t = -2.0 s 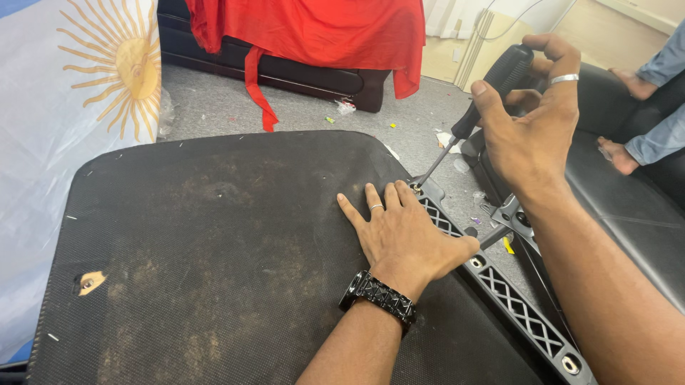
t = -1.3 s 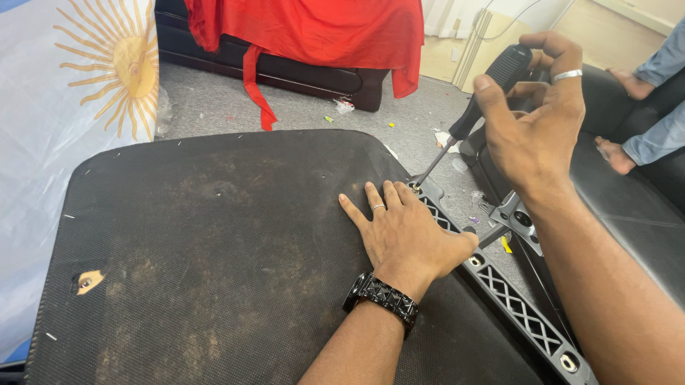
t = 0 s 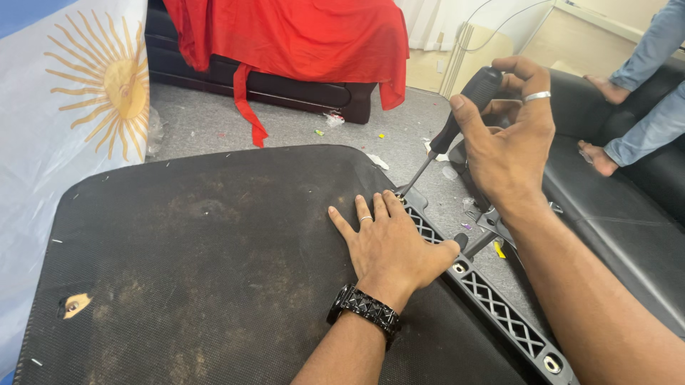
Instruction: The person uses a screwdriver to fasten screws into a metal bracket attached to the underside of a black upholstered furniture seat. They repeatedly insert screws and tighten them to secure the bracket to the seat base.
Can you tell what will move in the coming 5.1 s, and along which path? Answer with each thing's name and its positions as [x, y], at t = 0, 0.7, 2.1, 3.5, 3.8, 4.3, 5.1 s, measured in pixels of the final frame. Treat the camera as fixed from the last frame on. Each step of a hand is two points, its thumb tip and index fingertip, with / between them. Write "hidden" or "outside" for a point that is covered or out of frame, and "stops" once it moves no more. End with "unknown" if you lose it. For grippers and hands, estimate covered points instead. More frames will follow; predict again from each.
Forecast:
black-handled screwdriver: [451, 130] [456, 133] [451, 137] [450, 136] [457, 137] [457, 133] [471, 123]
left hand: [450, 252]/[381, 192] [456, 250]/[389, 193] [444, 256]/[394, 208] [496, 304]/[420, 219] [493, 304]/[420, 219] [480, 291]/[422, 219] [487, 275]/[426, 213]
right hand: [460, 103]/[498, 69] [471, 107]/[508, 68] [448, 107]/[481, 63] [457, 106]/[498, 73] [466, 112]/[507, 78] [464, 106]/[505, 71] [476, 86]/[527, 50]

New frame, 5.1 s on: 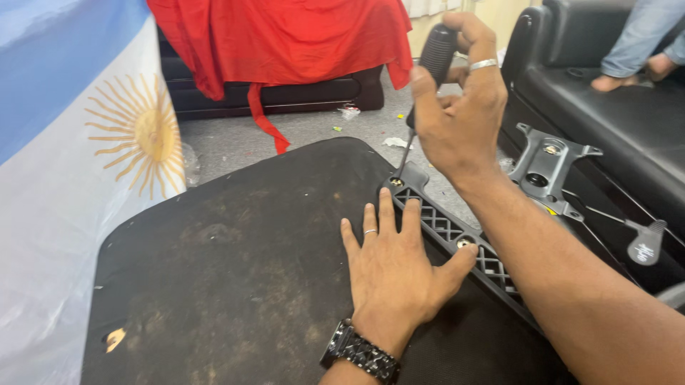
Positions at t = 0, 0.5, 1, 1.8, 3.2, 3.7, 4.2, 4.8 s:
right hand: [415, 68]/[448, 21] [418, 74]/[445, 28] [417, 80]/[439, 27] [417, 77]/[450, 33] [421, 77]/[449, 36] [429, 80]/[448, 33] [436, 73]/[460, 31] [434, 75]/[458, 29]

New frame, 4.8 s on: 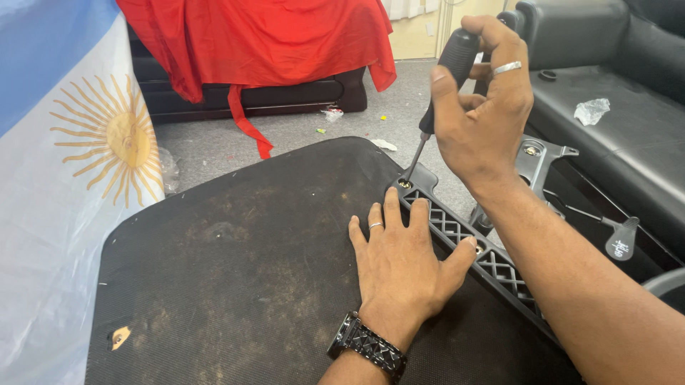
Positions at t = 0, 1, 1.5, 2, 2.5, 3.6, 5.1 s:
right hand: [442, 72]/[467, 28] [431, 79]/[460, 25] [441, 79]/[464, 27] [444, 74]/[470, 27] [433, 76]/[467, 24] [438, 75]/[469, 33] [431, 76]/[454, 21]

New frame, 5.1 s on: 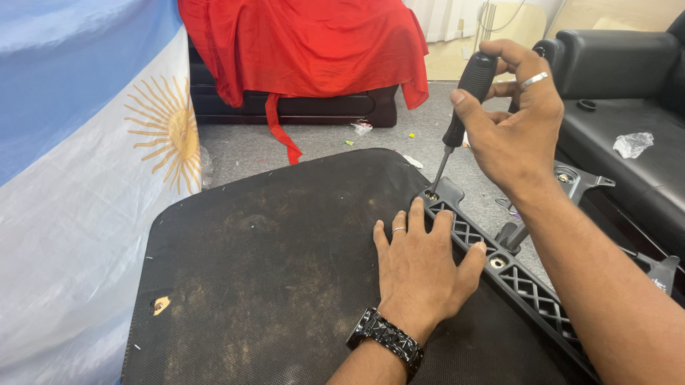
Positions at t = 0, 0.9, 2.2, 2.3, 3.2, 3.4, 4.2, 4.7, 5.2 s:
right hand: [460, 94]/[485, 46] [459, 93]/[495, 54] [470, 101]/[497, 56] [463, 100]/[495, 58] [456, 99]/[495, 66] [466, 97]/[498, 64] [457, 94]/[492, 57] [455, 98]/[489, 61] [465, 95]/[486, 56]

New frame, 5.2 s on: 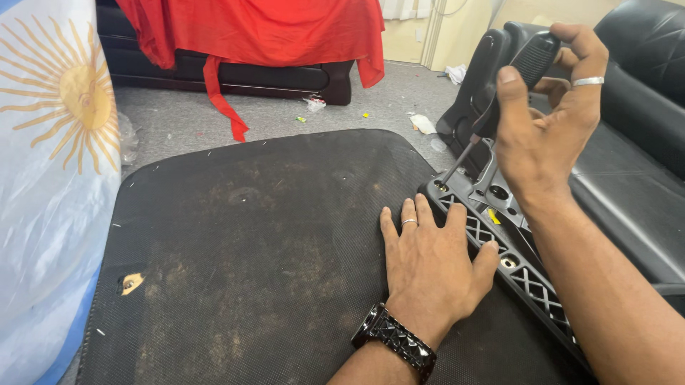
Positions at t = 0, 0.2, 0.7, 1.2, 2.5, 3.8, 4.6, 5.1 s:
left hand: [492, 248]/[454, 211] [491, 248]/[454, 212] [511, 270]/[447, 206] [522, 286]/[446, 206] [519, 284]/[444, 205] stops
right hand: [513, 79]/[555, 37] [521, 85]/[562, 37] [501, 85]/[553, 41] [497, 79]/[546, 35] [490, 76]/[535, 38] [518, 73]/[548, 34] [500, 68]/[542, 31] [509, 74]/[536, 36]

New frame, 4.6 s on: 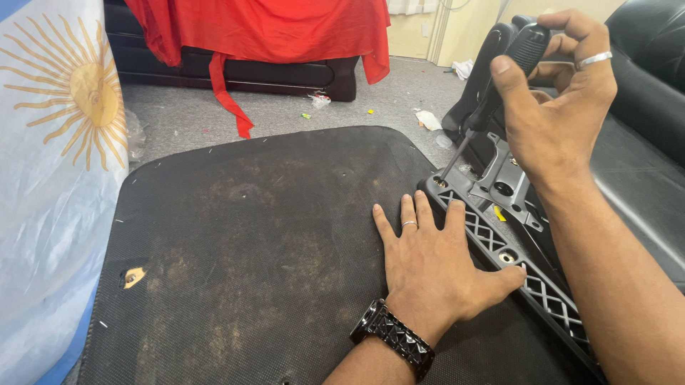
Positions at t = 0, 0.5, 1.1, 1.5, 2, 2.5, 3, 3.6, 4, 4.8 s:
right hand: [502, 63]/[544, 25] [511, 69]/[539, 31] [517, 72]/[549, 37] [504, 68]/[549, 37] [513, 73]/[546, 25] [494, 69]/[536, 25] [505, 70]/[540, 31] [508, 65]/[547, 31] [508, 66]/[546, 30] [502, 69]/[553, 32]

